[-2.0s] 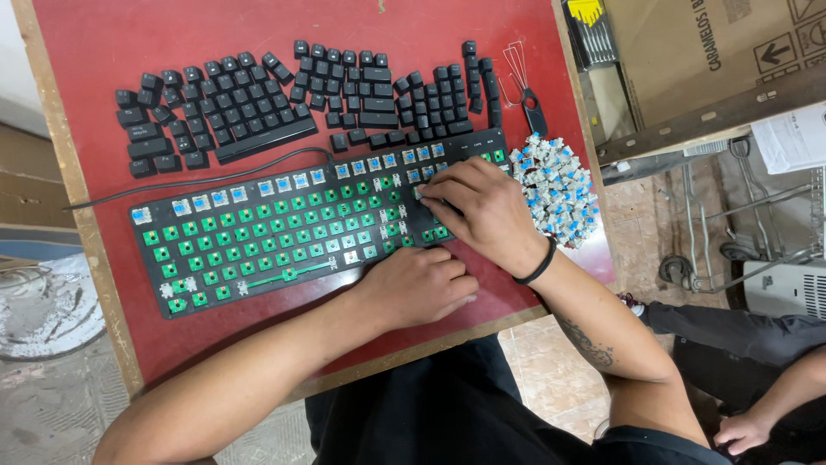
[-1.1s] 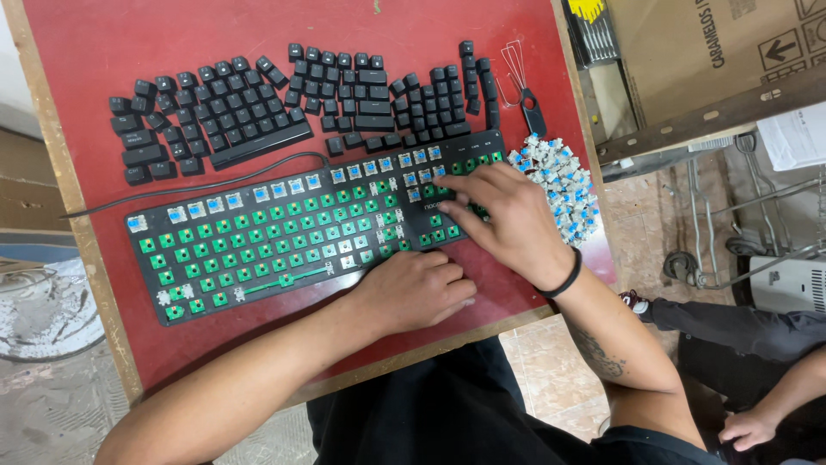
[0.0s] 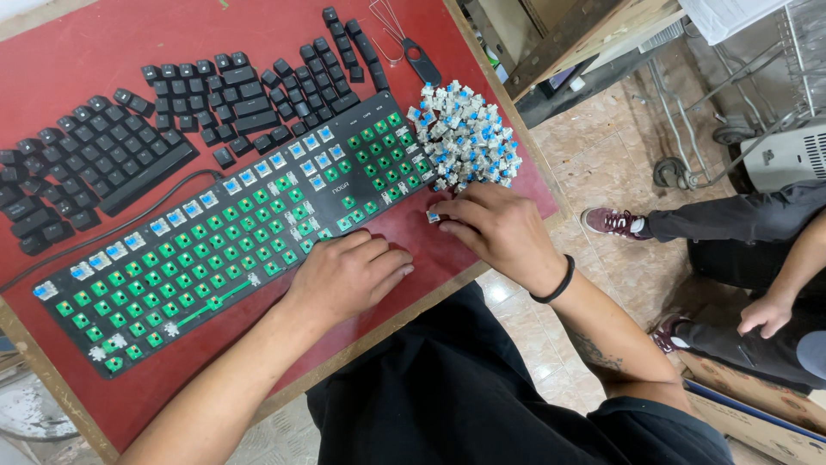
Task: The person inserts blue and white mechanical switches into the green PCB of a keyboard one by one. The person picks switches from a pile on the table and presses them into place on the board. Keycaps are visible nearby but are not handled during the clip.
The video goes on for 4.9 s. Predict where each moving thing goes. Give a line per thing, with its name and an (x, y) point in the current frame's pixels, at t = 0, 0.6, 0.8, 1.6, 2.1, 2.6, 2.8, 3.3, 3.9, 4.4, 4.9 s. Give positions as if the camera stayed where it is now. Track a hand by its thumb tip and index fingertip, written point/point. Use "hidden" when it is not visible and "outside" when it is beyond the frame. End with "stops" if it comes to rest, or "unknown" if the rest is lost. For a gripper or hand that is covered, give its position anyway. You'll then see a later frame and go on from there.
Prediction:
blue and white switch: (434, 216) (425, 218) (424, 217) (418, 218) (372, 190) (327, 171) stops
blue and white switch: hidden hidden hidden hidden hidden hidden hidden hidden hidden (439, 185) (432, 209)
right hand: (441, 218)/(437, 208) (433, 217)/(422, 210) (439, 213)/(422, 204) (420, 224)/(416, 209) (378, 195)/(373, 188) (325, 174)/(330, 173) (321, 172)/(328, 174) (331, 173)/(328, 167) (483, 147)/(475, 135) (436, 195)/(444, 181) (440, 210)/(444, 206)

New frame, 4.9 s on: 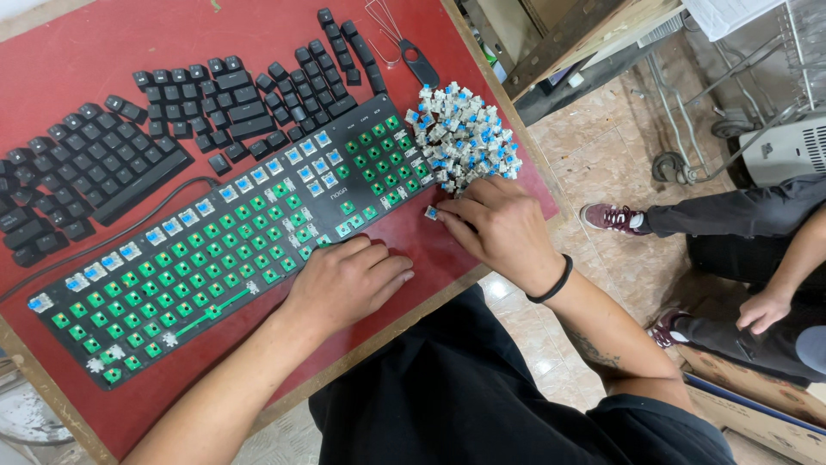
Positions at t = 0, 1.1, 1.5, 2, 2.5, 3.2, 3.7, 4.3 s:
blue and white switch: (432, 213) (421, 215) (420, 203) (346, 169) stops
blue and white switch: hidden hidden hidden hidden hidden hidden (488, 188) (470, 200)
right hand: (440, 214)/(445, 210) (417, 228)/(422, 208) (420, 212)/(419, 206) (343, 172)/(345, 170) (331, 168)/(333, 166) (406, 168)/(402, 151) (492, 191)/(492, 182) (467, 206)/(475, 197)

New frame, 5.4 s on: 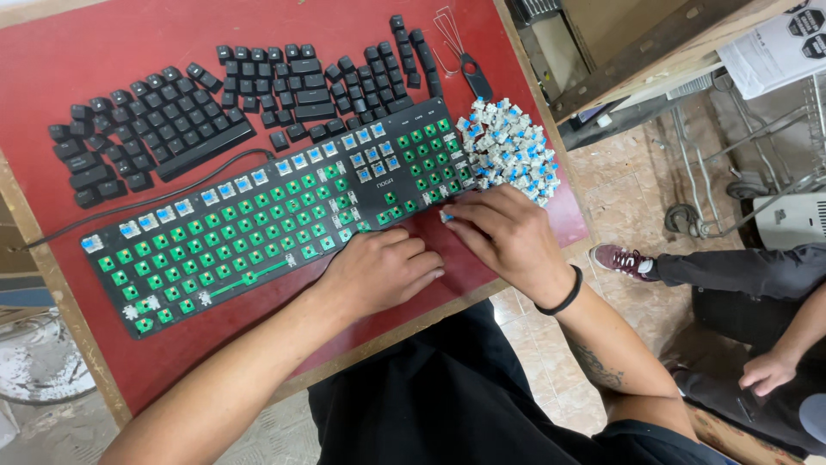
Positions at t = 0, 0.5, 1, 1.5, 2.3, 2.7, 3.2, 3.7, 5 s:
blue and white switch: (447, 216) (392, 196) stops
blue and white switch: hidden hidden hidden hidden (494, 205) (490, 219) (491, 219) (490, 219) (398, 208)
right hand: (450, 222)/(448, 211) (394, 201)/(394, 199) (390, 196)/(394, 192) (438, 204)/(436, 181) (499, 216)/(511, 205) (499, 227)/(499, 226) (502, 230)/(506, 218) (504, 225)/(495, 214) (403, 209)/(401, 210)

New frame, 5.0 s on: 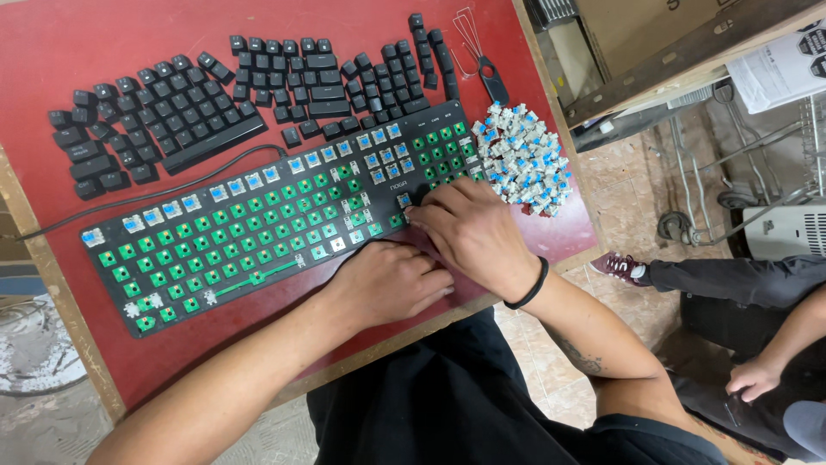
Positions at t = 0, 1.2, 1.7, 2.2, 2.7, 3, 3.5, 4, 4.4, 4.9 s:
blue and white switch: hidden (555, 204) (522, 202) (496, 210) (422, 220) (395, 222) stops
right hand: (418, 216)/(415, 216) (563, 205)/(564, 195) (524, 205)/(532, 192) (498, 214)/(502, 203) (428, 229)/(425, 228) (403, 226)/(401, 223) (393, 224)/(399, 221) (402, 220)/(406, 211) (537, 184)/(537, 166) (544, 193)/(551, 177)

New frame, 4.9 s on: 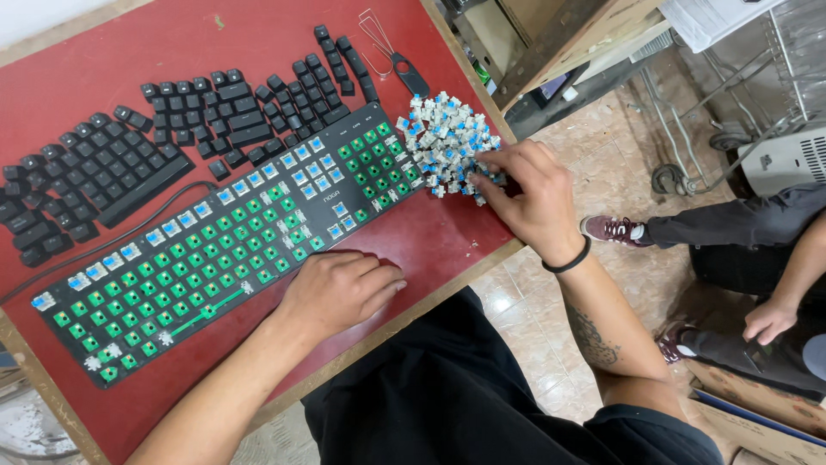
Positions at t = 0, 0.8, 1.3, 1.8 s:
blue and white switch: (476, 173) (439, 177) (400, 196) (350, 214)
right hand: (475, 173)/(475, 156) (438, 184)/(439, 165) (402, 203)/(393, 189) (357, 220)/(349, 217)

